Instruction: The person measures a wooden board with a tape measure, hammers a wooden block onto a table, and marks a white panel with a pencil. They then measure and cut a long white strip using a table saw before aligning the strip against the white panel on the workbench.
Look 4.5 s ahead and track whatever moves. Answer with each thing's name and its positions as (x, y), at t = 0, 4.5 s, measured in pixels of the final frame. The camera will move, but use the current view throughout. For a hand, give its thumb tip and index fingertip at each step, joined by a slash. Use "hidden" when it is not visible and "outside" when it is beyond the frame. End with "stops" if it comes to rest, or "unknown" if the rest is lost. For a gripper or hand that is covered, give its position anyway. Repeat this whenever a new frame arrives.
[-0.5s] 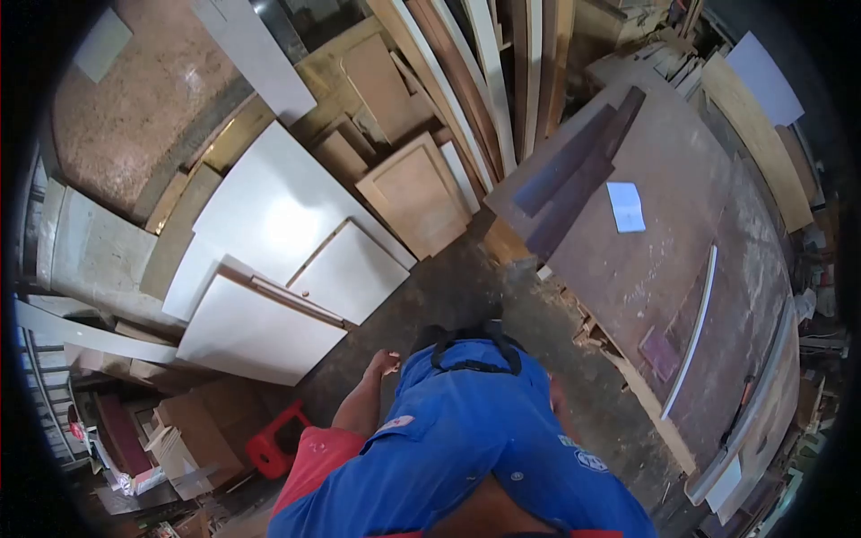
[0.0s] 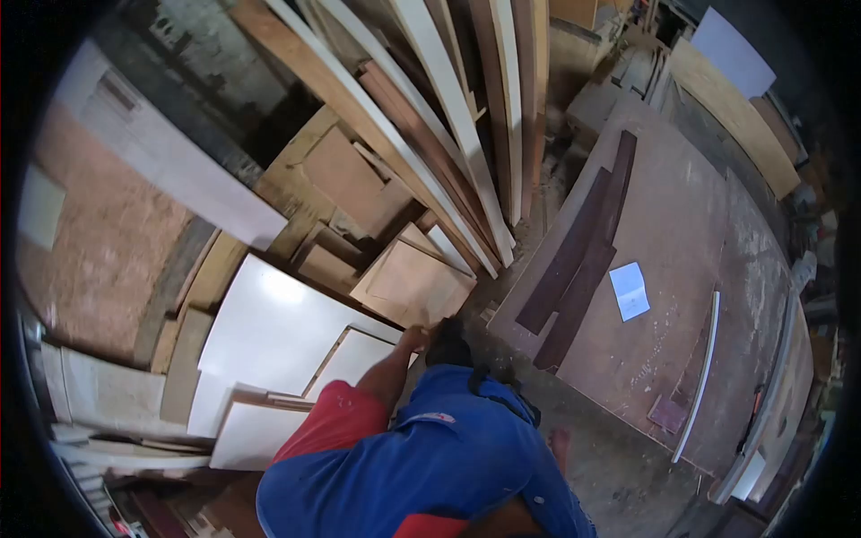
left hand: (429, 330)/(425, 330) (423, 302)/(424, 303)

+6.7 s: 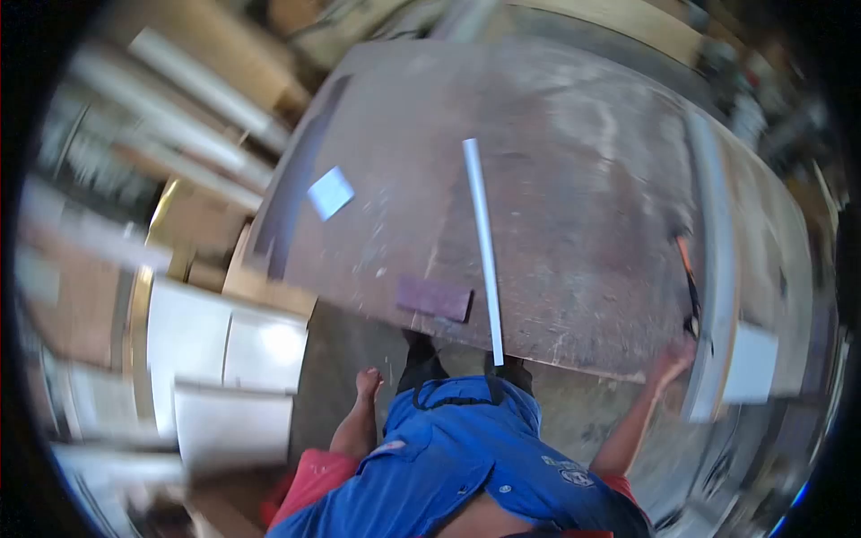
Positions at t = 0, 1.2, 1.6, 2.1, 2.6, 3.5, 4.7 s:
black tape measure with yellow blade: (690, 325) (383, 424) (320, 386) (245, 309) (221, 250) (169, 203) (157, 229)
long white wooden strip: (205, 135) (205, 135) (205, 135) (205, 135) (205, 135) (169, 94) (160, 124)
left hand: (375, 368)/(380, 368) (358, 452)/(361, 453) (301, 396)/(306, 389) (205, 310)/(210, 308) (164, 173)/(166, 170) (155, 107)/(154, 110) (149, 125)/(148, 127)
right hand: (689, 346)/(691, 333) (376, 430)/(376, 410) (313, 393)/(312, 373) (239, 319)/(233, 302) (209, 240)/(220, 233) (162, 190)/(170, 192) (144, 224)/(163, 222)

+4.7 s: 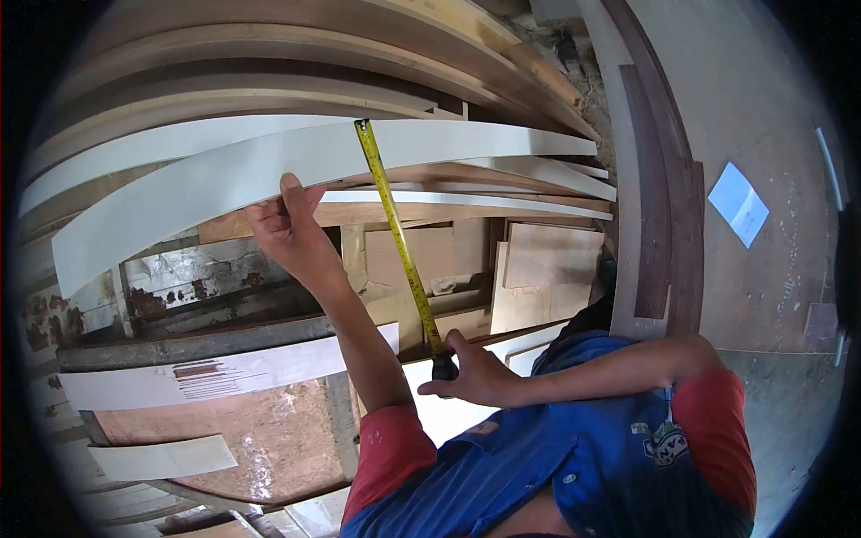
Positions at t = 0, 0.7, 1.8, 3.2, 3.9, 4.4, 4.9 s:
black tape measure with yellow blade: (444, 369) (667, 255) (749, 307) stops
long white wooden strip: (289, 159) (321, 163) hidden hidden hidden hidden hidden
left hand: (290, 174)/(286, 179) (295, 167)/(295, 161) unknown
right hand: (422, 387)/(450, 349) (679, 239)/(691, 215) (716, 449)/(726, 444) unknown

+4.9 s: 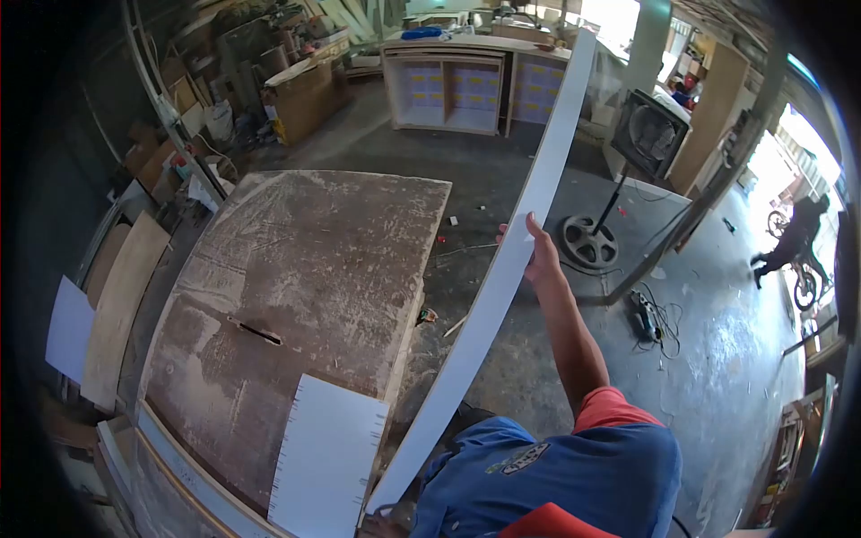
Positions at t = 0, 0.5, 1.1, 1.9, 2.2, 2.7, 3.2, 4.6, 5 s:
long white wooden strip: (511, 262) (393, 338) (277, 431) (279, 482) (305, 450) (266, 415) (279, 376) (275, 377) (272, 379)
left hand: (376, 498)/(365, 498) outside (264, 516)/(257, 519) outside outside (297, 447)/(281, 460) (377, 517)/outside (363, 478)/(362, 482) (361, 477)/(361, 481)
right hand: (531, 209)/(512, 215) (440, 229)/(430, 236) (345, 326)/(329, 303) (347, 391)/(314, 392) (352, 404)/(319, 412) (309, 371)/(276, 373) (319, 338)/(297, 340) (302, 365)/(287, 376) (303, 359)/(285, 370)

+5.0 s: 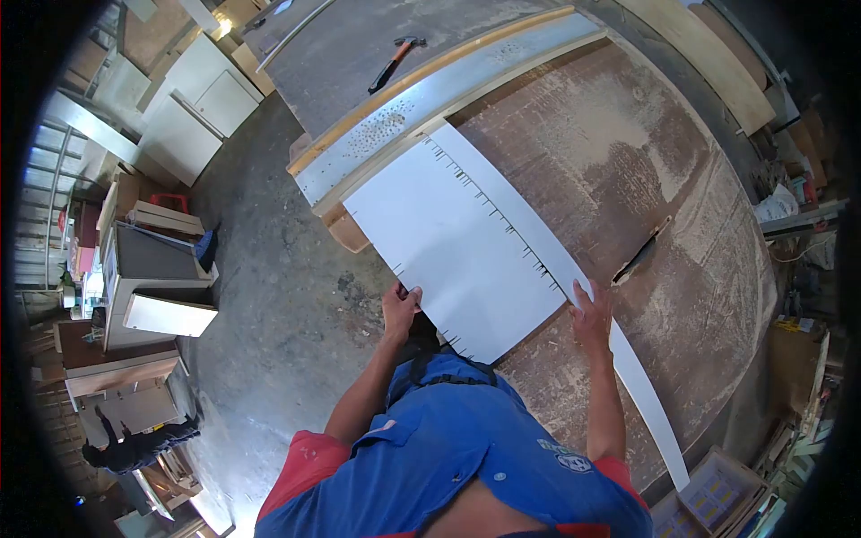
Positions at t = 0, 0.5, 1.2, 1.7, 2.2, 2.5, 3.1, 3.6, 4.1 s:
long white wooden strip: (573, 278) (531, 299) (510, 353) (562, 311) (577, 283) (579, 280) (570, 265) (563, 230) (563, 230)
left hand: (418, 286)/(415, 279) (328, 214)/(328, 205) (296, 224)/(302, 227) (316, 239)/(315, 232) (363, 381)/(364, 384) (372, 367)/(373, 370) (395, 330)/(394, 324) (347, 326)/(352, 328) (251, 302)/(255, 301)
right hand: (577, 306)/(578, 278) (551, 361)/(551, 334) (520, 389)/(514, 373) (568, 344)/(565, 321) (574, 310)/(575, 283) (573, 307)/(573, 280) (548, 296)/(550, 275) (357, 268)/(350, 260) (251, 185)/(248, 183)

